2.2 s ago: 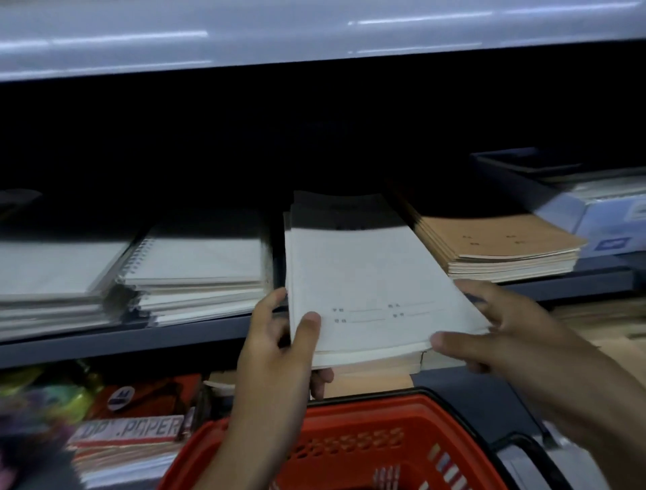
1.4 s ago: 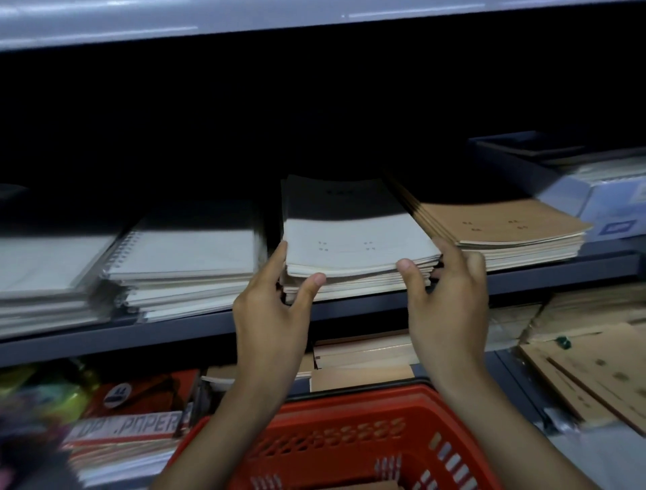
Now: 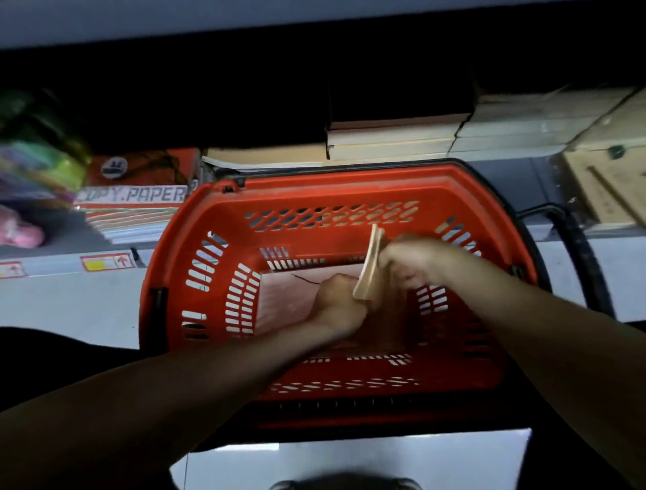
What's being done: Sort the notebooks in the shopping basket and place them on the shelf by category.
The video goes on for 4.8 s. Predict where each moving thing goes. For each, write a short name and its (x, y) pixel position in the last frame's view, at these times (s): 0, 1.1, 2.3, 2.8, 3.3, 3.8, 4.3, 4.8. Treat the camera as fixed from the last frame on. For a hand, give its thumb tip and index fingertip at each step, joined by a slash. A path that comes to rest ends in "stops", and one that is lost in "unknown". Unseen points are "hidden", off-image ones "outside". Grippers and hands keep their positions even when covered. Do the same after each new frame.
bunch of brown kraft notebooks: (376, 283) (441, 288) outside outside outside outside stops
large white notebook with black string: (298, 298) (298, 298) (298, 298) (298, 298) (298, 298) (298, 298) (324, 311) (356, 287)
left hand: (379, 303)/(372, 307) (411, 242)/(414, 208) outside outside outside outside unknown
right hand: (379, 270)/(373, 267) (596, 358)/outside outside outside outside outside (369, 337)/(376, 313) (363, 328)/(367, 325)

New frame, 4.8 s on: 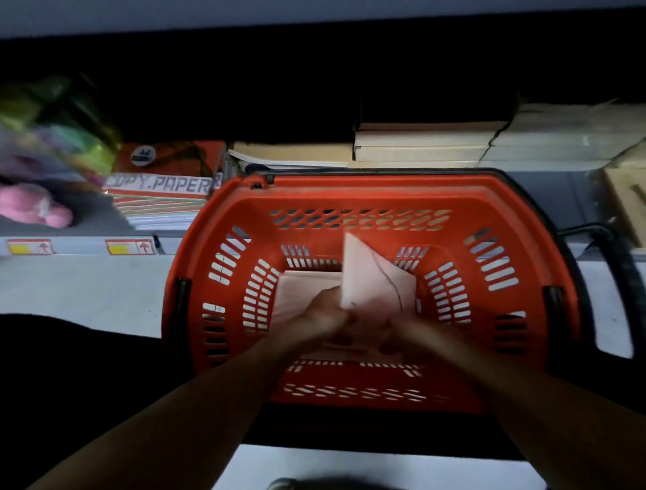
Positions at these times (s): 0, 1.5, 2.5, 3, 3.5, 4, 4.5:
large white notebook with black string: (373, 293) outside outside stops
small white spiral notebook: hidden hidden (325, 311) (325, 311) (340, 304) (376, 244) outside
right hand: (376, 334)/(381, 332) outside (259, 97)/(243, 100) (385, 338)/(378, 327) (379, 339)/(386, 326) (402, 284)/(420, 262) (358, 66)/(363, 85)

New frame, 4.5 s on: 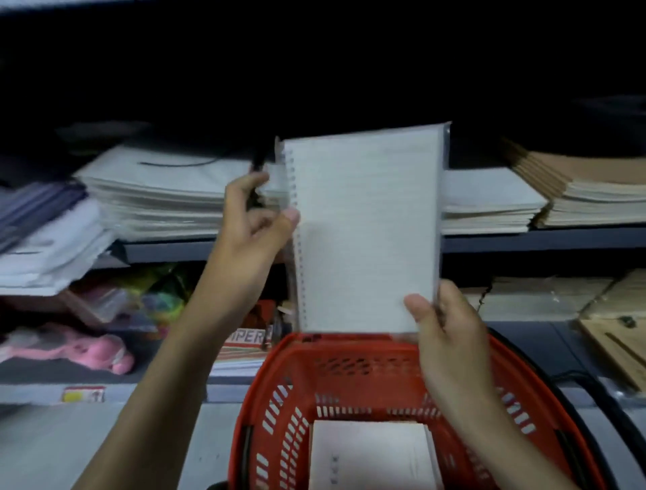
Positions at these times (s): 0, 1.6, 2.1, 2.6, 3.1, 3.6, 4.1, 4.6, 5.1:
small white spiral notebook: (365, 232) hidden hidden hidden hidden hidden (307, 176) stops
bunch of white notebooks: (371, 457) (378, 472) (386, 460) (410, 429) (414, 435) (409, 414) (443, 419) (482, 374) (578, 204)
bunch of brown kraft notebooks: hidden hidden hidden (369, 401) (366, 448) (379, 420) (404, 480) stops
left hand: (295, 211)/(272, 174) (341, 483)/(335, 485) (341, 449)/(337, 445) (374, 441)/(381, 423) (378, 472)/(381, 429) (391, 451)/(385, 415) outside/(422, 423) (430, 368)/(422, 336) (485, 221)/(474, 193)

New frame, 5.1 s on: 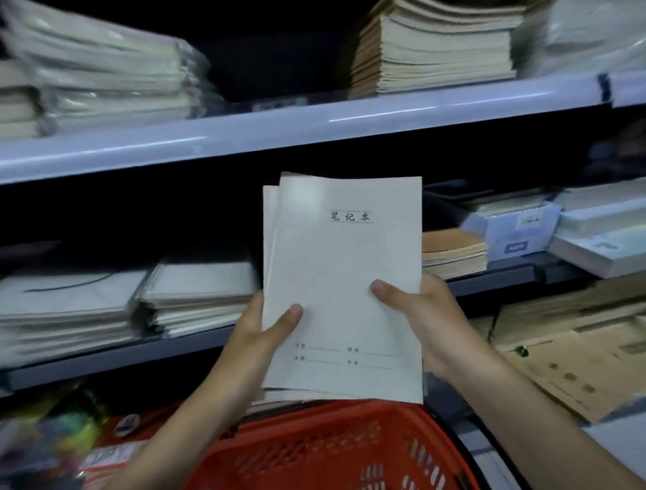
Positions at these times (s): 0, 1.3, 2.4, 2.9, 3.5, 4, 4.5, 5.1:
bunch of white notebooks: (345, 288) (316, 255) hidden hidden hidden (325, 253) stops
bunch of brown kraft notebooks: outside outside outside outside outside (336, 446) (379, 316) (427, 248)
left hand: (300, 305)/(298, 283) (287, 287)/(266, 257) unknown
right hand: (373, 288)/(367, 275) (360, 279)/(359, 263) outside unknown

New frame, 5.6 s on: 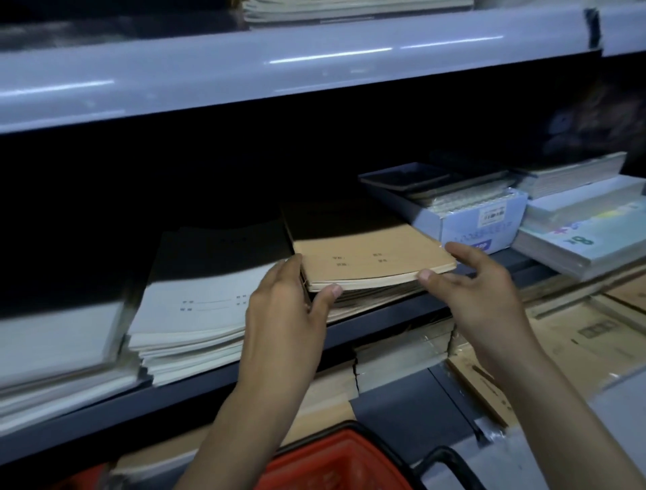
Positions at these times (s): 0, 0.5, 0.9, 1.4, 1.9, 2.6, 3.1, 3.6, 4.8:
large white spiral notebook: outside outside outside outside outside outside (84, 451) outside outside
left hand: (339, 279)/(324, 252) (339, 267)/(319, 264) (285, 345)/(291, 330) outside outside outside outside outside outside
right hand: (419, 269)/(440, 240) (413, 251)/(435, 231) (363, 322)/(373, 307) outside outside outside (70, 468)/(66, 430) outside outside

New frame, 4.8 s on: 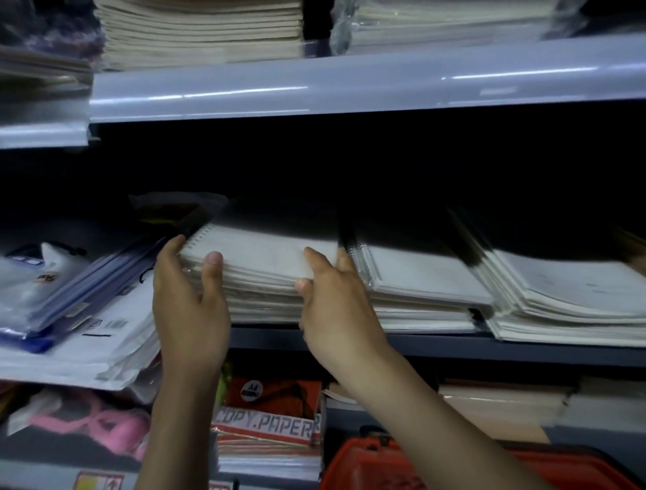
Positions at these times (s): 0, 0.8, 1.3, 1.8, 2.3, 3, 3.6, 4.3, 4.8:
small white spiral notebook: outside outside outside outside (562, 467) (439, 265) (472, 271) hidden hidden
left hand: (210, 253)/(182, 231) outside outside outside (498, 436)/(493, 409) (430, 276)/(398, 244) (420, 277)/(392, 257) outside outside
right hand: (312, 292)/(308, 239) outside outside outside outside/(537, 466) (456, 260)/(432, 249) (451, 284)/(436, 263) outside outside

